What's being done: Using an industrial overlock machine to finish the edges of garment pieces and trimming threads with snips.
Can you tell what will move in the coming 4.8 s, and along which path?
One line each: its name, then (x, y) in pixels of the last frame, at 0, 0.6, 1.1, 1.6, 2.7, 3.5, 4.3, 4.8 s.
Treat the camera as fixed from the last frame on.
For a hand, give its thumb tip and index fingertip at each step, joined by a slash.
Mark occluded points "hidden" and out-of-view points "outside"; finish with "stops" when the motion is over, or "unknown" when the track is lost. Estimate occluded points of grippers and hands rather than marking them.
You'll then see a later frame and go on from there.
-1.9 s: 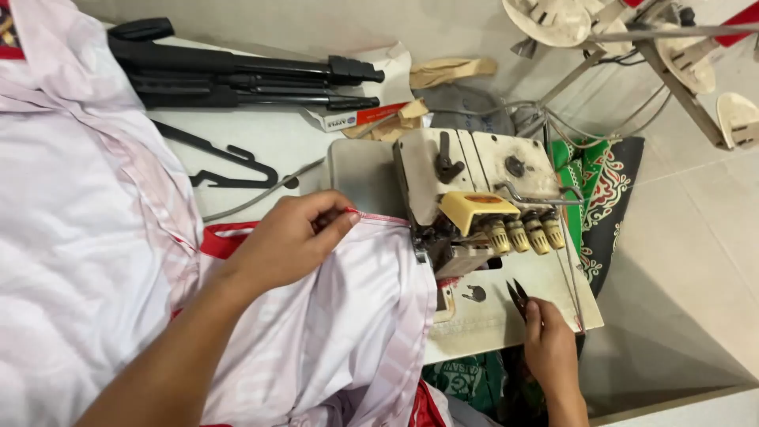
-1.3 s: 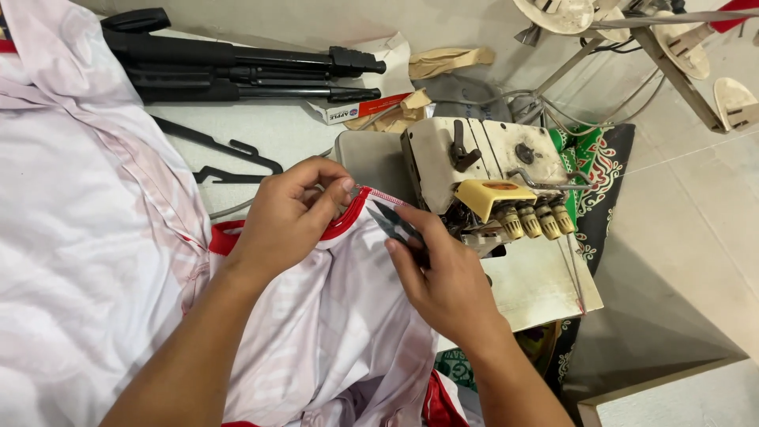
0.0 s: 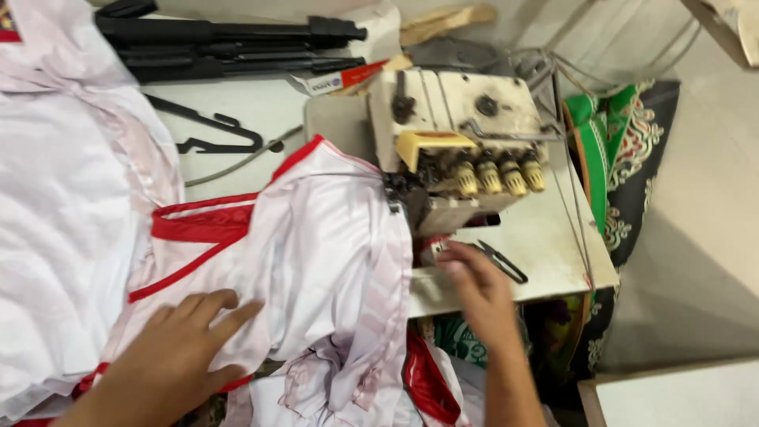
black thread snips: (500, 261) (500, 261) (500, 261) (500, 261) (500, 261) (493, 263) (363, 220) (471, 260)
white jersey with red trim: (279, 279) (261, 262) (261, 203) (268, 178) (261, 160) (174, 186) (143, 205) (122, 261)
left hand: (240, 372)/(257, 304) (281, 170)/(302, 133) (394, 223)/(395, 199) (374, 140)/(370, 115) (369, 143)/(372, 113) (270, 65)/(271, 73) (184, 267)/(194, 272) (143, 364)/(166, 346)
right hand: (451, 266)/(444, 244) (392, 305)/(385, 299) (406, 320)/(403, 322) (401, 276)/(405, 285) (398, 242)/(391, 262) (488, 269)/(491, 248) (357, 233)/(368, 217) (458, 267)/(460, 249)

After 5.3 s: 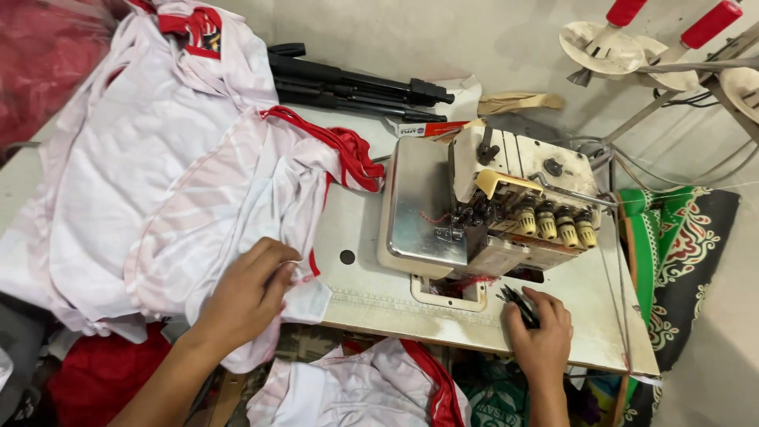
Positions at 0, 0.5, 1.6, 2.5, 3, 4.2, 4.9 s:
white jersey with red trim: (243, 213) (255, 256) (229, 223) (274, 216) (286, 246) (336, 244) (363, 238)
left hand: (287, 268)/(299, 262) (269, 307)/(269, 292) (238, 94)/(244, 68) (329, 220)/(365, 230) (334, 248)/(337, 240) (424, 248)/(428, 239) (461, 242)/(456, 233)
right hand: (512, 307)/(520, 291) (523, 311)/(523, 301) (362, 264)/(355, 238) (364, 302)/(362, 271) (386, 306)/(383, 277) (398, 299)/(395, 296) (457, 281)/(448, 258)

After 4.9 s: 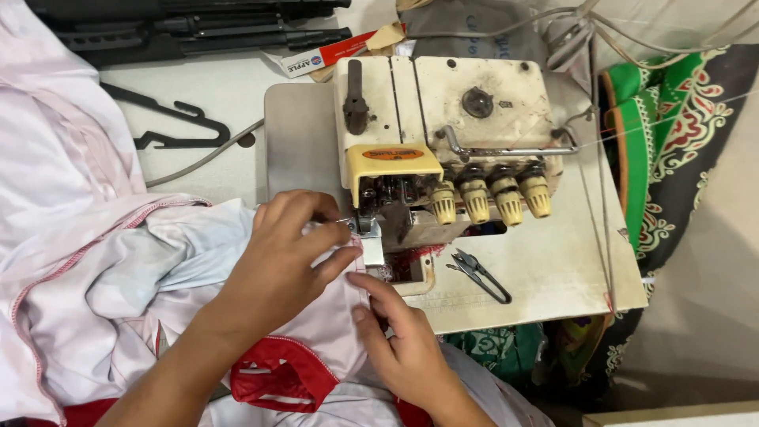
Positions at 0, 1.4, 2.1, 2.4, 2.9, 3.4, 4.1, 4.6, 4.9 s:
white jersey with red trim: (190, 302) (207, 302) (227, 266) (231, 262) (170, 271) (187, 269) (185, 260) (142, 281) (157, 303)
left hand: (358, 253)/(346, 244) (345, 219)/(348, 203) (259, 304)/(251, 259) (258, 276)/(253, 232) (254, 264)/(256, 239) (338, 274)/(343, 261) (318, 203)/(326, 174) (219, 289)/(198, 229) (67, 250)/(81, 205)
right hand: (358, 312)/(346, 277) (373, 324)/(357, 321) (370, 361)/(357, 370) (367, 327)/(362, 340) (371, 296)/(354, 296) (377, 333)/(364, 336) (370, 284)/(355, 281) (378, 297)/(363, 286) (366, 330)/(350, 312)

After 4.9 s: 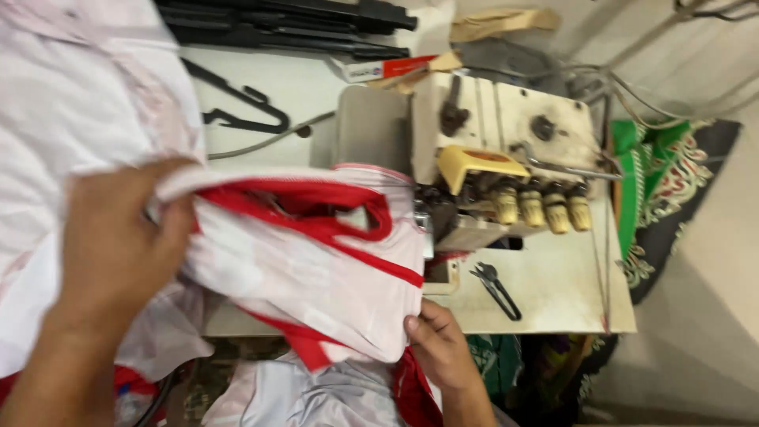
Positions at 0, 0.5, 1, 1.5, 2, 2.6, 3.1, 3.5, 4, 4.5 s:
white jersey with red trim: (237, 267) (301, 251) (298, 274) (311, 248) (302, 249) (306, 243) (295, 240) (299, 240) (305, 238) (305, 251)
left hand: (180, 203)/(197, 165) (398, 233)/(402, 201) (325, 299)/(308, 225) (294, 148)/(297, 137) (430, 262)/(439, 238) (416, 242)/(424, 226) (395, 187)/(400, 160) (385, 243)/(408, 226) (373, 312)/(372, 283) (336, 333)/(341, 312)
right hand: (409, 320)/(391, 304) (410, 328)/(393, 328) (412, 335)/(394, 340) (403, 356)/(384, 361) (412, 332)/(398, 343) (415, 334)/(406, 349) (408, 289)/(393, 286) (423, 328)/(420, 350) (416, 296)/(406, 316) (413, 328)/(405, 330)

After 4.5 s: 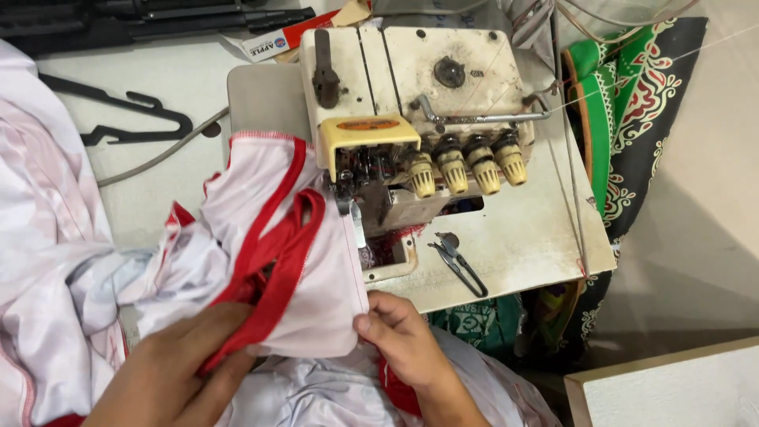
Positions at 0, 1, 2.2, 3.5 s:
black thread snips: (460, 266) (460, 266) (455, 269) (290, 238)
white jersey with red trim: (208, 267) (210, 265) (158, 275) (84, 316)
left hand: (254, 352)/(262, 326) (189, 275)/(195, 262) (323, 207)/(324, 189) (254, 262)/(232, 244)
right hand: (358, 320)/(353, 323) (356, 280)/(351, 287) (468, 277)/(469, 254) (304, 248)/(298, 215)

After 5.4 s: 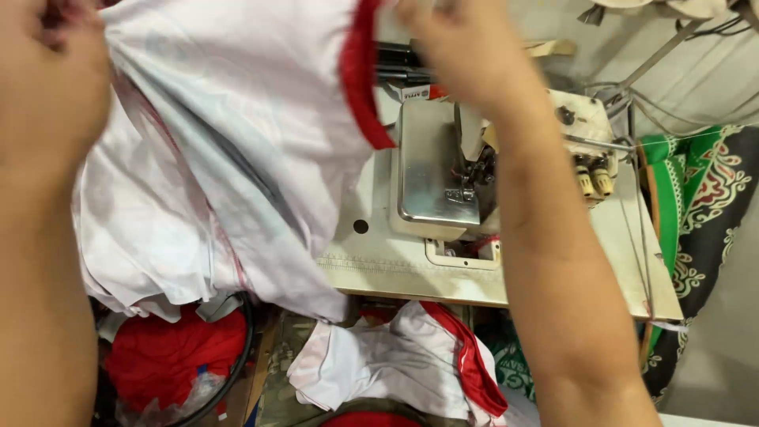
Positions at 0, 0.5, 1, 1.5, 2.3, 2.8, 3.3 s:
white jersey with red trim: (243, 142) (251, 166) (255, 178) (271, 182) (342, 202) (372, 182) (369, 186)
left hand: (97, 37)/(96, 15) (353, 147)/(358, 137) (340, 100)/(347, 90) (280, 12)/(276, 5) (482, 210)/(476, 205) (472, 201)/(478, 189) (473, 186)/(475, 177)

